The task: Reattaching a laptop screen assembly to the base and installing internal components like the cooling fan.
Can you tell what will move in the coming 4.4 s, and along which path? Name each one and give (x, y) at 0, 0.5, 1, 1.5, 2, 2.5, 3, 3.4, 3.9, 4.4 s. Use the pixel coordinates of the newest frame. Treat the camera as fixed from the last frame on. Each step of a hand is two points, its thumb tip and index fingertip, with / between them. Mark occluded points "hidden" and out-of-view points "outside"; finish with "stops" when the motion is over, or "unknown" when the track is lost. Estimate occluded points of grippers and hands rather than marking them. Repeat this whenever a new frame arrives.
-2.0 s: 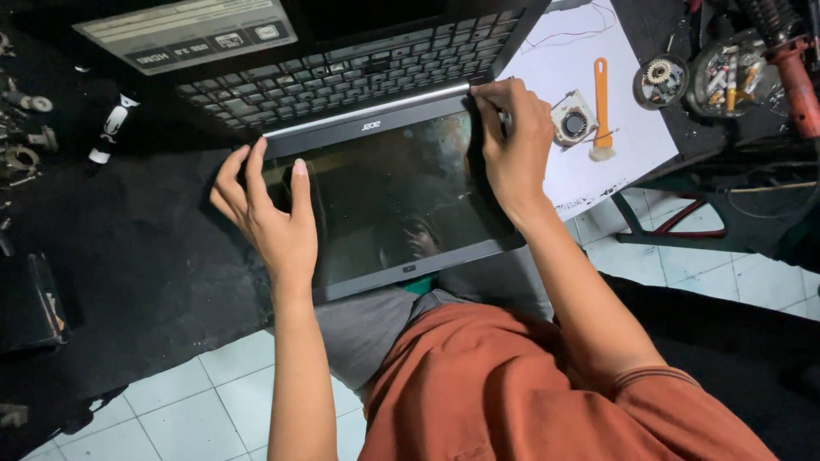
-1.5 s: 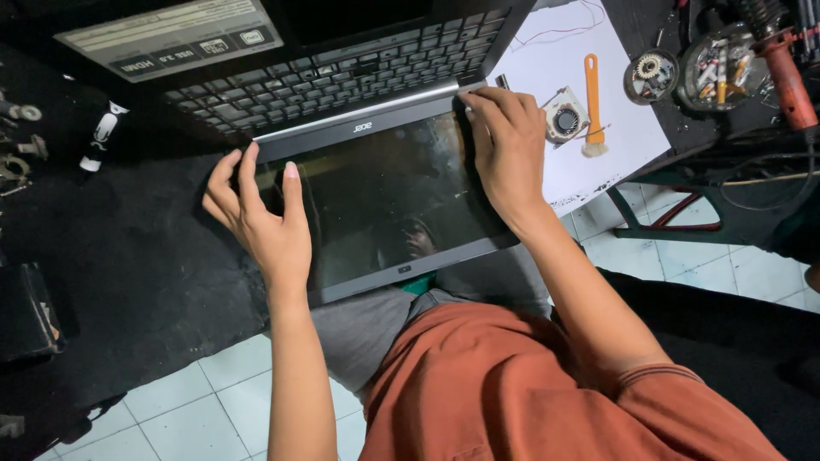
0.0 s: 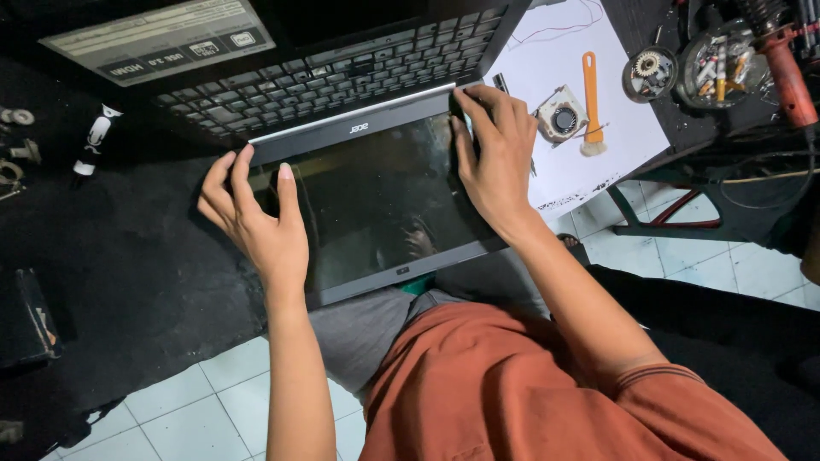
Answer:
left hand: (282, 169)/(252, 148) (282, 170)/(255, 150) (286, 168)/(255, 151) (291, 171)/(255, 153) (248, 156)/(175, 114) (264, 140)/(224, 148) (258, 141)/(212, 119) (261, 141)/(216, 122) (262, 139)/(225, 127) (265, 140)/(226, 119)
right hand: (458, 118)/(455, 93) (465, 119)/(452, 87) (456, 128)/(451, 89) (469, 120)/(446, 92) (459, 100)/(489, 29) (450, 89)/(461, 44) (457, 90)/(460, 55) (455, 89)/(454, 55) (457, 83)/(457, 62) (456, 83)/(450, 53)

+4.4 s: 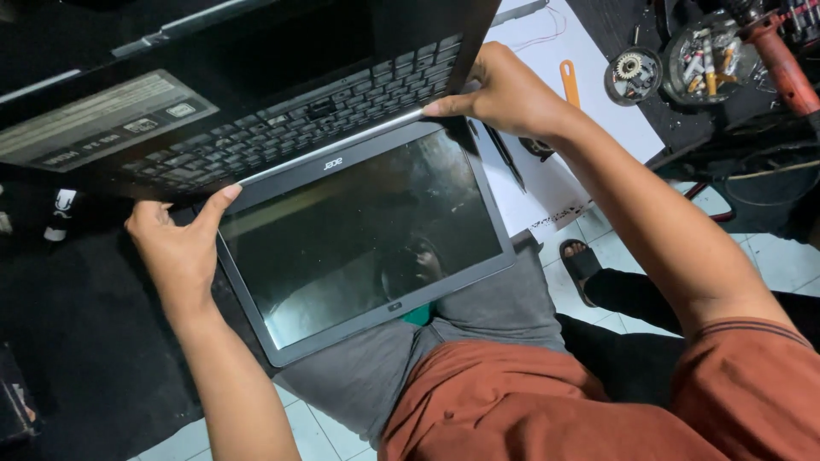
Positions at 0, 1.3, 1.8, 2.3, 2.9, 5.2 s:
Acer laptop: (327, 160) (328, 162) (328, 161) (328, 163) (331, 163) (327, 179)
right hand: (428, 109)/(418, 80) (424, 110)/(420, 82) (421, 114)/(417, 69) (421, 111)/(410, 79) (429, 107)/(419, 72) (456, 66)/(451, 26)

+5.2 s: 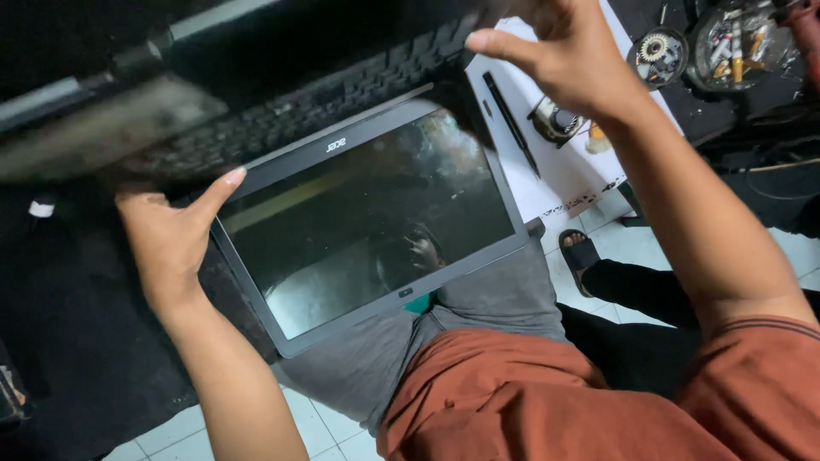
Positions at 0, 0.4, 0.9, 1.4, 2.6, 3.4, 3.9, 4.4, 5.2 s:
Acer laptop: (333, 160) (368, 196) (389, 237) (406, 212) (380, 193) (375, 198) (378, 210) (369, 225) (371, 229)
left hand: (238, 169)/(180, 133) (237, 168)/(222, 187) (183, 212)/(193, 188) (352, 110)/(363, 94) (413, 99)/(423, 92) (394, 110)/(406, 95) (235, 158)/(241, 146) (227, 178)/(233, 162) (240, 156)/(236, 153)
right hand: (475, 41)/outside (495, 91)/(495, 73) (497, 179)/(500, 167) (574, 190)/(500, 174) (463, 84)/(459, 66) (445, 91)/(461, 81) (440, 92)/(443, 92) (411, 98)/(411, 97) (411, 107)/(411, 97)

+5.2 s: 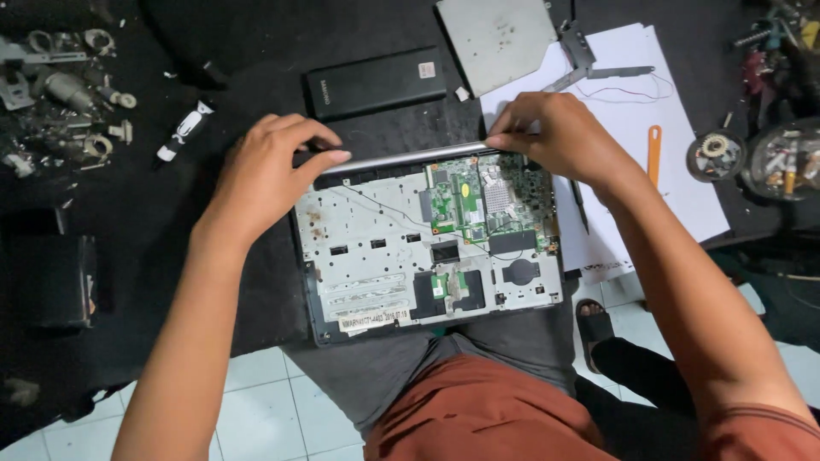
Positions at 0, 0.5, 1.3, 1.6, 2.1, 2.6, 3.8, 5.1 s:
left hand: (341, 154)/(337, 151) (352, 163)/(357, 161) (352, 164)/(356, 157) (353, 160)/(358, 157) (396, 152)/(399, 147) (415, 152)/(406, 155) (324, 181)/(324, 174) (322, 181)/(317, 174)
right hand: (489, 148)/(490, 141) (487, 147)/(486, 141) (505, 146)/(503, 139) (502, 143)/(501, 140) (471, 149)/(474, 146) (454, 148)/(460, 144) (523, 208)/(515, 209) (519, 221)/(517, 219)

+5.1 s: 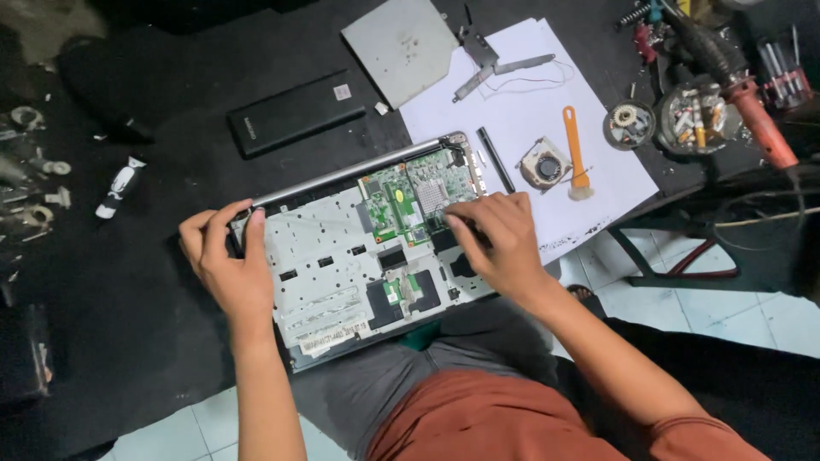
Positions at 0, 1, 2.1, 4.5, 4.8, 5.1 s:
right hand: (446, 216)/(445, 215) (429, 191)/(430, 184) (451, 187)/(439, 167) (497, 192)/(480, 188) (498, 191)/(484, 189) (498, 196)/(488, 191)

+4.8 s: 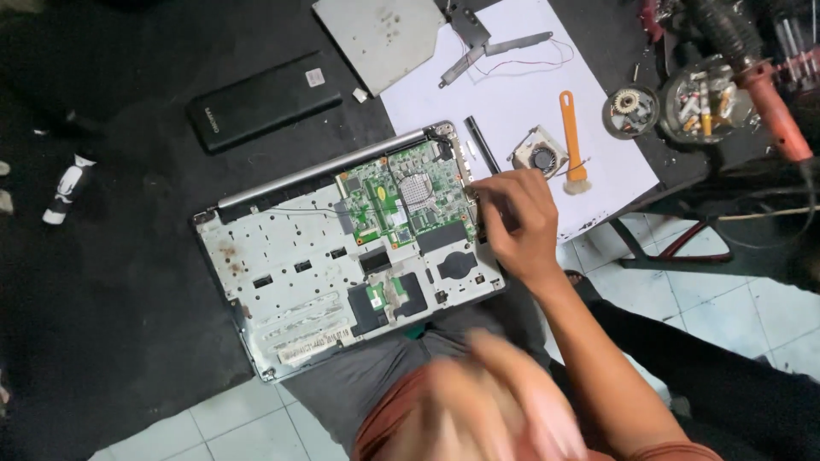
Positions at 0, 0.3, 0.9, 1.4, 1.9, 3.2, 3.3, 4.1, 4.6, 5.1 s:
black wired laptop speaker assembly: (478, 45) (478, 45) (478, 45) (478, 45) (478, 45) (543, 29) (533, 131) (405, 356) (392, 370) (374, 352)
left hand: (418, 369)/(476, 403) (381, 287)/(373, 244) (363, 284)/(342, 230) (362, 286)/(344, 234) (362, 287)/(344, 234) (331, 288)/(325, 259) (307, 293)/(313, 279) (328, 394)/(307, 376) (346, 450)/(334, 385) (322, 404)/(355, 357)
right hand: (486, 190)/(471, 188) (486, 194)/(475, 190) (486, 194)/(472, 194) (487, 195)/(475, 196) (493, 179)/(484, 174) (523, 60)/outside (537, 171)/(551, 115) (452, 270)/(464, 237) (451, 284)/(455, 250) (413, 314)/(404, 305)

